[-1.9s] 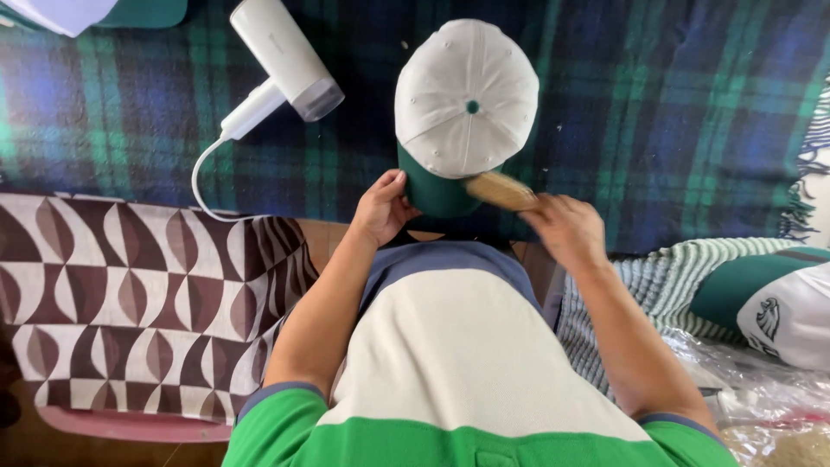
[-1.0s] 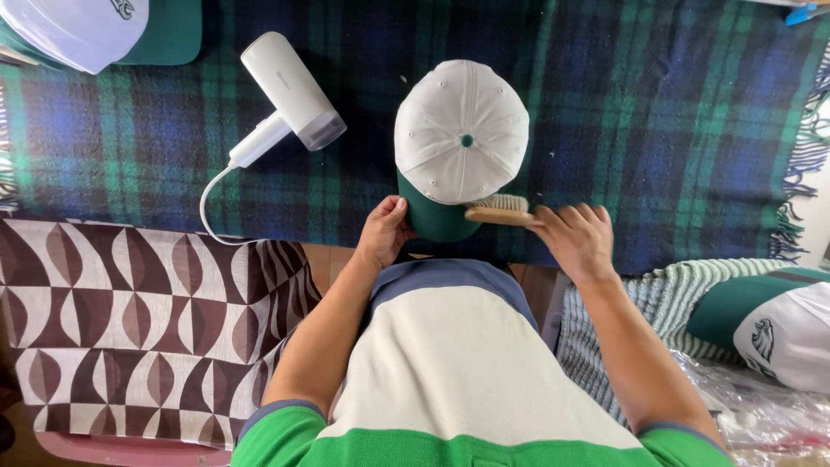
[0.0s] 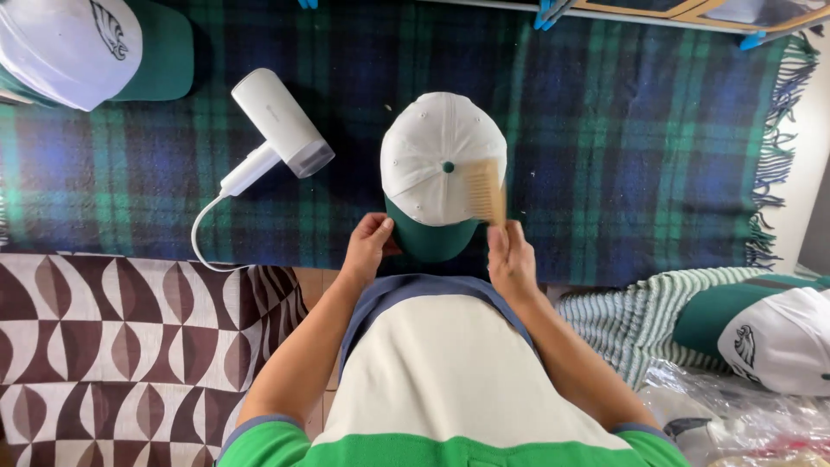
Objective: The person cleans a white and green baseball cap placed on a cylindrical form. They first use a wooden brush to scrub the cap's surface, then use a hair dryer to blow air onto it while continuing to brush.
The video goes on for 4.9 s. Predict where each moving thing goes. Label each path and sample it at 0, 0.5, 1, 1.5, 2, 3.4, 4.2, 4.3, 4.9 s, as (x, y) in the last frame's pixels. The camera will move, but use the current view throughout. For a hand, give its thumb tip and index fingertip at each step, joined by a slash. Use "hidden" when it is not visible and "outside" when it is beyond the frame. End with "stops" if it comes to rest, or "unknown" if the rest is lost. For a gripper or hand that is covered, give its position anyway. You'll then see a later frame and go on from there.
wooden brush: (489, 197) (471, 161) (503, 156) (467, 179) (516, 188) (487, 112) (415, 140) (396, 143) (370, 189)
left hand: (388, 221)/(392, 221) (423, 100)/(437, 101) (416, 97)/(428, 97) (418, 103)/(426, 101) (413, 101)/(421, 99) (466, 114)/(466, 101) (396, 164)/(387, 136) (382, 168)/(376, 146) (362, 205)/(368, 197)
right hand: (498, 230)/(493, 240) (488, 195)/(495, 176) (515, 175)/(507, 180) (485, 215)/(491, 187) (525, 213)/(521, 209) (505, 155)/(501, 146) (488, 121)/(481, 107) (489, 119)/(484, 106) (486, 111)/(481, 101)

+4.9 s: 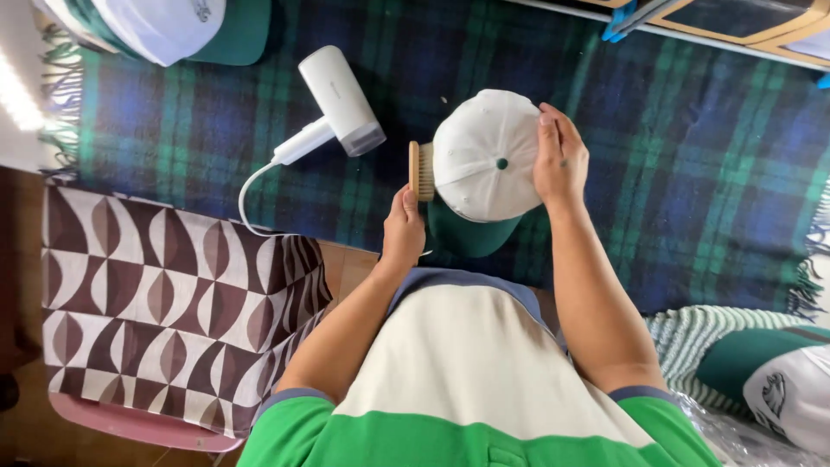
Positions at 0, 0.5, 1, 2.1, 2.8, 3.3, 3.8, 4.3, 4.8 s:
wooden brush: (418, 178) (423, 158) (417, 169) (411, 184) (439, 119) (460, 120) (496, 177) (540, 171) (603, 208)
left hand: (408, 191)/(413, 185) (416, 177)/(409, 159) (408, 185)/(410, 176) (406, 200)/(400, 188) (453, 157)/(444, 155) (449, 179)/(438, 157) (471, 107)/(480, 102) (425, 195)/(431, 188) (343, 162)/(328, 128)
right hand: (548, 115)/(542, 106) (547, 119)/(542, 112) (544, 119)/(538, 113) (548, 118)/(540, 112) (455, 182)/(470, 143) (495, 125)/(490, 115) (520, 196)/(523, 169) (546, 200)/(558, 181) (592, 233)/(591, 235)

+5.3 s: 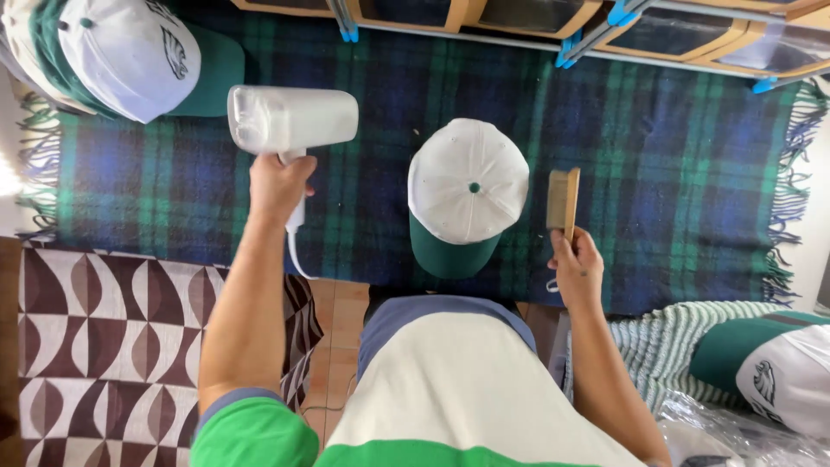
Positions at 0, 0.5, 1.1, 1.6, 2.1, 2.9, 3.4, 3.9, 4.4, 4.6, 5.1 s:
wooden brush: (564, 208) (574, 166) (546, 179) (544, 181) (550, 149) (549, 150) (547, 147) (548, 149) (548, 149) (544, 148) (465, 151)
white hair dryer: (292, 122) (472, 120) (536, 123) (534, 123) (518, 123) (510, 107) (436, 77) (377, 114) (479, 115) (472, 56) (359, 128)
left hand: (311, 166)/(300, 146) (436, 163)/(415, 131) (470, 138)/(477, 129) (468, 153)/(459, 140) (452, 153)/(453, 131) (451, 136)/(456, 110) (420, 120)/(419, 110) (368, 148)/(362, 148) (436, 170)/(424, 146) (442, 93)/(437, 78) (354, 163)/(344, 166)
right hand: (559, 233)/(560, 229) (543, 188)/(543, 198) (526, 170)/(529, 177) (520, 172)/(526, 179) (522, 173)/(526, 182) (522, 173)/(524, 182) (523, 170)/(528, 181) (525, 170)/(531, 182) (524, 176)/(527, 185) (525, 174)/(527, 182) (499, 167)/(475, 144)

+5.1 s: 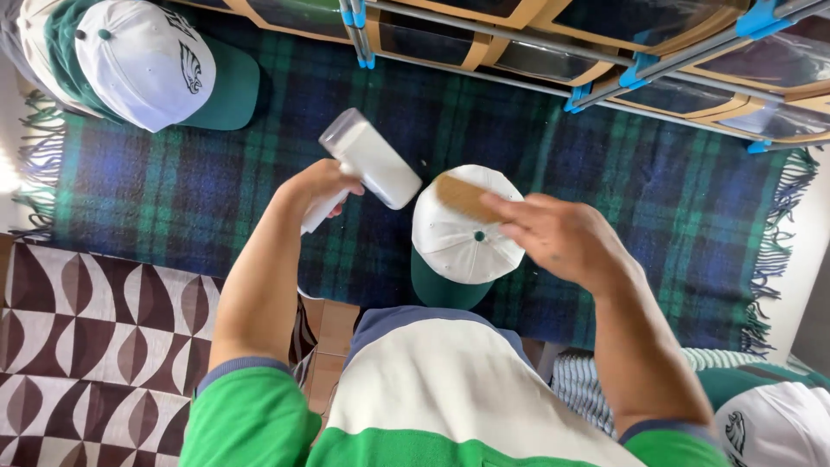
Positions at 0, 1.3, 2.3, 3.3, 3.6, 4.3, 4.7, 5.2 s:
wooden brush: (473, 201) (552, 207) (563, 217) (556, 224) (558, 228) (554, 210) (553, 234) (555, 224)
white hair dryer: (370, 161) (506, 183) (526, 129) (586, 165) (577, 145) (488, 177) (509, 204) (579, 153)
left hand: (361, 192)/(350, 192) (451, 215)/(451, 179) (473, 153)/(471, 144) (534, 173)/(526, 173) (537, 149)/(538, 137) (463, 216)/(439, 180) (466, 226)/(458, 191) (537, 166)/(533, 150)
right hand: (505, 221)/(484, 195) (556, 232)/(562, 217) (567, 242)/(571, 226) (562, 243)/(561, 235) (566, 260)/(568, 238) (562, 233)/(559, 228) (557, 257)/(560, 250) (561, 249)/(563, 237)

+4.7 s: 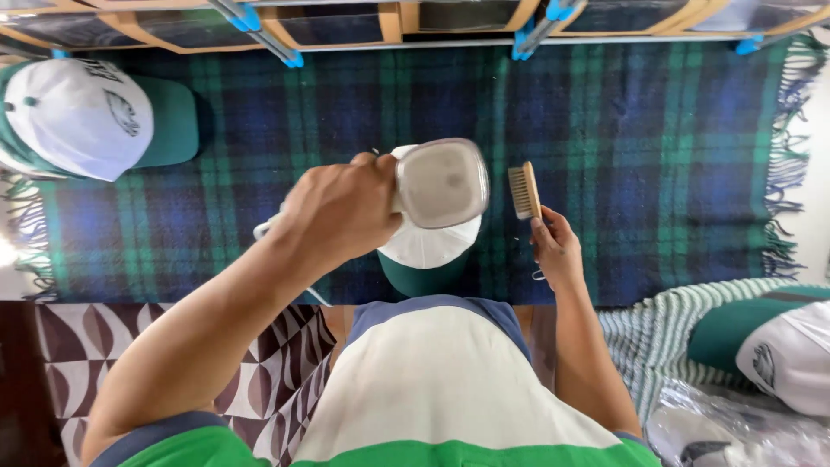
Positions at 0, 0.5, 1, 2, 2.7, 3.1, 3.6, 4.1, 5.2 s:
wooden brush: (527, 196) (521, 187) (472, 133) (406, 122) (412, 111) stops
white hair dryer: (437, 184) (507, 111) (313, 107) (349, 208) (319, 210) (315, 230) (319, 211) (322, 204) (314, 198)
left hand: (395, 218)/(383, 182) (464, 136)/(462, 118) (299, 158)/(293, 155) (346, 252)/(323, 226) (321, 258)/(307, 252) (331, 254)/(332, 242) (329, 234)/(326, 229) (331, 229)/(329, 228) (321, 229)/(318, 224)
right hand: (535, 220)/(538, 211) (530, 213)/(534, 198) (492, 154)/(496, 137) (415, 150)/(447, 152) stops

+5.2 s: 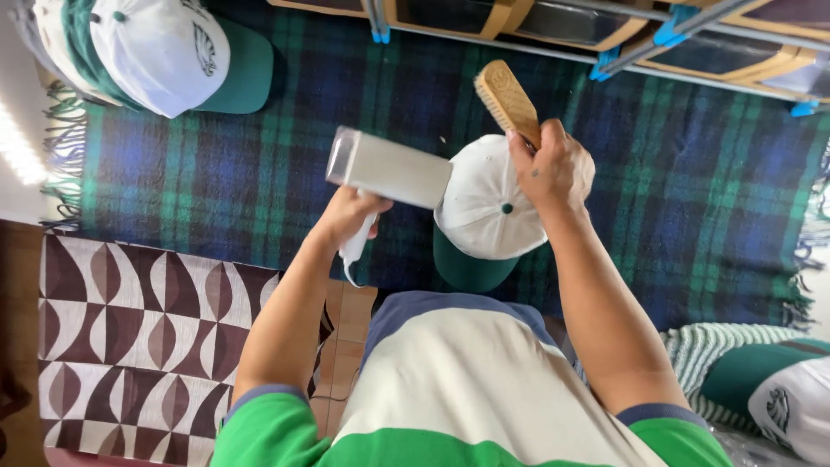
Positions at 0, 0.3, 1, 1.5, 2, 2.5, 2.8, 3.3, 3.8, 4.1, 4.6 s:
wooden brush: (510, 105) (507, 105) (512, 95) (512, 98) (515, 98) (521, 102) (520, 103) (527, 96) (543, 115) (500, 119) (457, 139)
white hair dryer: (388, 170) (430, 187) (490, 160) (474, 184) (465, 197) (388, 216) (401, 142) (435, 176) (408, 108) (357, 166) (320, 208)
left hand: (390, 201)/(383, 197) (428, 216)/(405, 208) (461, 213)/(437, 182) (446, 230)/(423, 199) (434, 239)/(421, 205) (399, 240)/(391, 241) (400, 173)/(394, 169) (422, 205)/(406, 187) (404, 151)/(385, 140) (363, 198)/(353, 190) (334, 221)/(327, 223)
right hand: (509, 135)/(541, 144) (509, 137)/(538, 146) (528, 133)/(541, 141) (521, 133)/(541, 140) (524, 133)/(544, 141) (531, 134)/(549, 144) (530, 136)/(549, 149) (531, 129)/(549, 146) (564, 148)/(570, 130) (531, 145)/(527, 124) (469, 145)/(481, 133)

